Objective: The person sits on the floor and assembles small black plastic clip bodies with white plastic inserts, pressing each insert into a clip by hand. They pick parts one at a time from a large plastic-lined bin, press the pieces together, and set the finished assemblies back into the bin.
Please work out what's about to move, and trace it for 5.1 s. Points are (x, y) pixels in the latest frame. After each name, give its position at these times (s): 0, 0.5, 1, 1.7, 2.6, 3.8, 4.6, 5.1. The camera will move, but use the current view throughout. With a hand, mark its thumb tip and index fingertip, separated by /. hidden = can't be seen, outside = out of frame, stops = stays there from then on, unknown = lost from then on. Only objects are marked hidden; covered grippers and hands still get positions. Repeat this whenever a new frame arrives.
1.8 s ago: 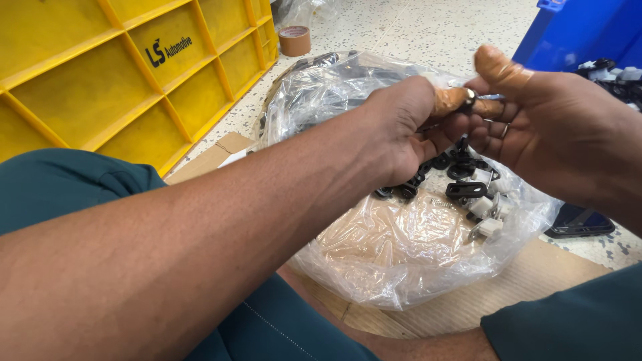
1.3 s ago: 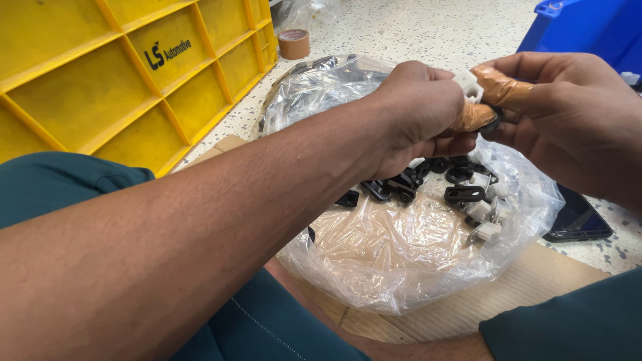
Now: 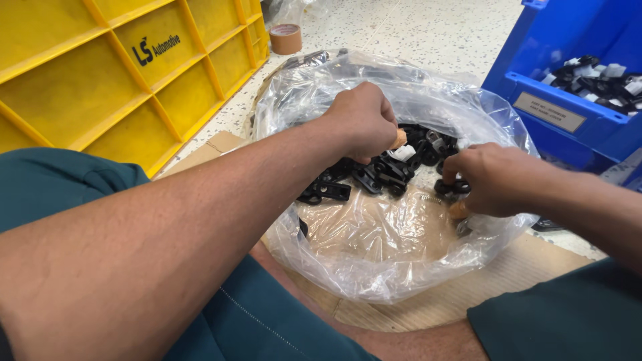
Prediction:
black oval clip body: (451, 187) (428, 125) (439, 138) (409, 70) (449, 46) (447, 82) (462, 90) (480, 101)
white insert with metal tab: hidden (460, 121) (464, 105) (471, 79) (476, 57) (455, 50) (471, 65) (495, 79)
left hand: (396, 138)/(387, 135) (419, 110)/(419, 125) (442, 126)/(439, 139) (422, 88)/(419, 86) (440, 68)/(447, 56) (430, 75)/(442, 59) (458, 63)/(468, 68) (479, 62)/(485, 77)
right hand: (454, 216)/(451, 179) (446, 142)/(437, 121) (466, 123)/(455, 125) (486, 79)/(478, 58) (490, 68)/(465, 57) (476, 76)/(455, 78) (494, 55)/(466, 46) (499, 44)/(470, 52)

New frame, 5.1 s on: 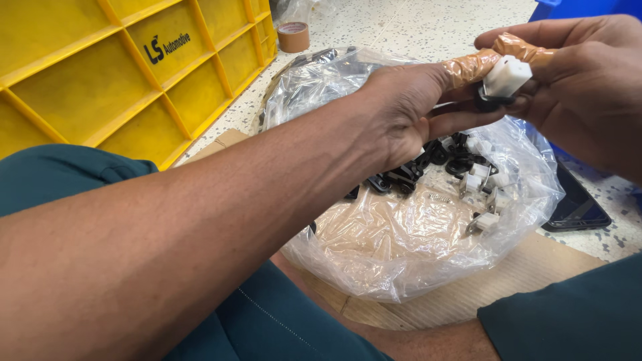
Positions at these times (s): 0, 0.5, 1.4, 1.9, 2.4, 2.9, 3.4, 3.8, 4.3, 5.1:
black oval clip body: (492, 99) (499, 116) (471, 107) (487, 106) (501, 92) (471, 90) hidden hidden hidden hidden
white insert with metal tab: (507, 77) (512, 95) (451, 62) (469, 65) (477, 56) (452, 56) hidden hidden hidden hidden
white insert with metal tab: (485, 222) (485, 222) (485, 222) (485, 222) (485, 222) (485, 222) (485, 222) (457, 216) (425, 209) (477, 89)
left hand: (490, 59)/(496, 75) (495, 76)/(498, 92) (459, 85)/(465, 93) (470, 88)/(484, 96) (476, 82)/(486, 89) (456, 73)/(467, 79) (430, 56)/(416, 66) (399, 143)/(405, 137) (397, 169)/(404, 162) (427, 119)/(408, 107)
right hand: (510, 41)/(480, 50) (503, 48)/(472, 58) (493, 76)/(476, 78) (495, 65)/(477, 64) (509, 36)/(475, 47) (495, 61)/(468, 70) (563, 22)/(538, 24) (480, 207)/(464, 181) (420, 230)/(415, 212) (485, 101)/(468, 82)

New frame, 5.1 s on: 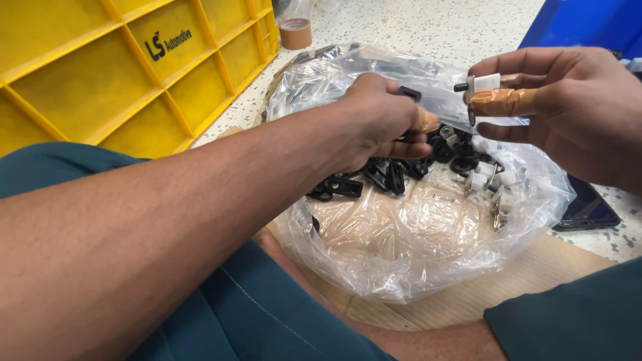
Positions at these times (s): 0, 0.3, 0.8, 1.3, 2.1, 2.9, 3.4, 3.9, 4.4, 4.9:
black oval clip body: (408, 95) (429, 100) (448, 55) (456, 46) (462, 88) (479, 101) (481, 83) (495, 98) (503, 124) (499, 103)
white insert with metal tab: (483, 85) (470, 73) (479, 71) (482, 58) (477, 62) (485, 76) (493, 57) (510, 76) (518, 103) (453, 69)
left hand: (431, 117)/(412, 104) (437, 123)/(429, 112) (446, 90)/(442, 77) (437, 66)/(452, 60) (448, 75)/(460, 81) (466, 71)/(476, 86) (471, 45)/(484, 56) (492, 53)/(497, 72) (490, 73)/(498, 91) (475, 78)/(461, 79)
right hand: (490, 98)/(473, 78) (475, 95)/(469, 57) (496, 84)/(477, 66) (493, 73)/(477, 51) (484, 76)/(481, 53) (510, 42)/(484, 55) (510, 44)/(478, 32) (518, 36)/(486, 44) (503, 44)/(476, 55) (497, 74)/(470, 84)

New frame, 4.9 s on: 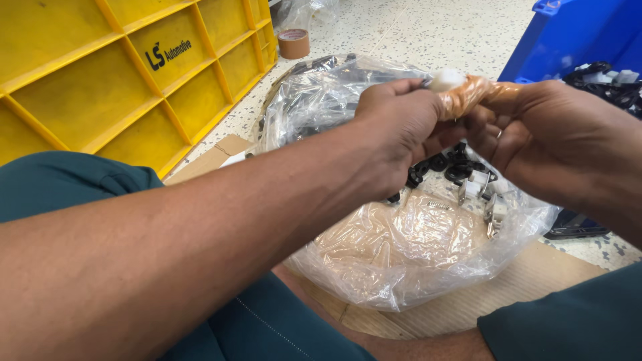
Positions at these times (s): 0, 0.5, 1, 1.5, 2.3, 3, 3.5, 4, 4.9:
black oval clip body: (491, 113) (487, 92) (500, 107) (471, 95) hidden hidden hidden hidden hidden
white insert with metal tab: (446, 80) (462, 71) (473, 70) (449, 76) hidden hidden hidden hidden hidden
white insert with metal tab: (469, 191) (469, 191) (469, 191) (469, 191) (469, 191) (456, 199) (446, 205) (441, 172) (447, 107)
left hand: (468, 89)/(454, 90) (460, 80)/(475, 99) (479, 92)/(488, 100) (456, 89)/(465, 100) (442, 78)/(433, 88) (390, 149)/(375, 149) (399, 177)/(404, 170) (390, 131)/(389, 130) (427, 101)/(427, 115)
right hand: (490, 85)/(463, 94) (495, 67)/(478, 74) (489, 63)/(462, 61) (500, 58)/(466, 87) (562, 29)/(537, 35) (449, 206)/(446, 190) (429, 216)/(427, 204) (427, 179)/(424, 171) (459, 129)/(451, 96)

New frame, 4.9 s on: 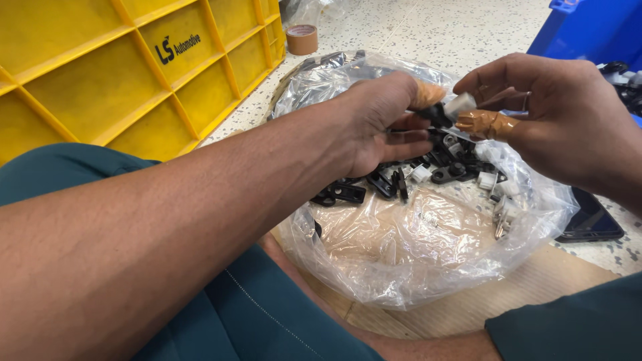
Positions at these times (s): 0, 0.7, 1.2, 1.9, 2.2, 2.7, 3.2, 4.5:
black oval clip body: (435, 114) (468, 73) (457, 94) (461, 96) (465, 116) (491, 95) (493, 111) (462, 116)
white insert with metal tab: (459, 105) (469, 111) (475, 73) (465, 74) (470, 92) (503, 72) (506, 89) hidden
left hand: (437, 99)/(436, 113) (457, 95)/(457, 66) (450, 71)/(461, 97) (437, 85)/(446, 79) (459, 86)/(470, 103) (479, 56)/(490, 64) (491, 68)/(496, 86) (451, 98)/(462, 109)
right hand: (469, 128)/(462, 94) (487, 90)/(458, 91) (480, 86)/(477, 61) (492, 91)/(469, 84) (502, 60)/(473, 70) (511, 62)/(482, 46) (520, 33)/(476, 54) (475, 83)/(455, 100)

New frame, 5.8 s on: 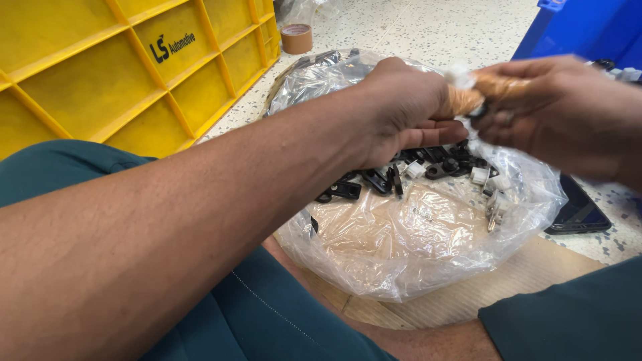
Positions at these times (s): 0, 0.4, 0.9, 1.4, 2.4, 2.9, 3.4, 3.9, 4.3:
black oval clip body: hidden hidden hidden (460, 151) (427, 88) (434, 88) (453, 67) (462, 99) (460, 105)
white insert with metal tab: (415, 170) (415, 170) (424, 176) (482, 91) (479, 101) (468, 98) (478, 86) (481, 76) (484, 68)
left hand: (462, 87)/(457, 100) (406, 78)/(380, 82) (404, 98)/(396, 102) (469, 127)/(457, 131) (429, 92)/(420, 80) (429, 107)/(427, 82) (443, 92)/(448, 82) (447, 90)/(455, 106) (442, 94)/(451, 80)
right hand: (505, 69)/(480, 77) (496, 112)/(480, 102) (436, 196)/(417, 171) (498, 113)/(484, 98) (496, 99)/(485, 89) (474, 107)/(464, 100) (490, 102)/(472, 95) (488, 97)/(485, 78) (497, 88)/(485, 70)

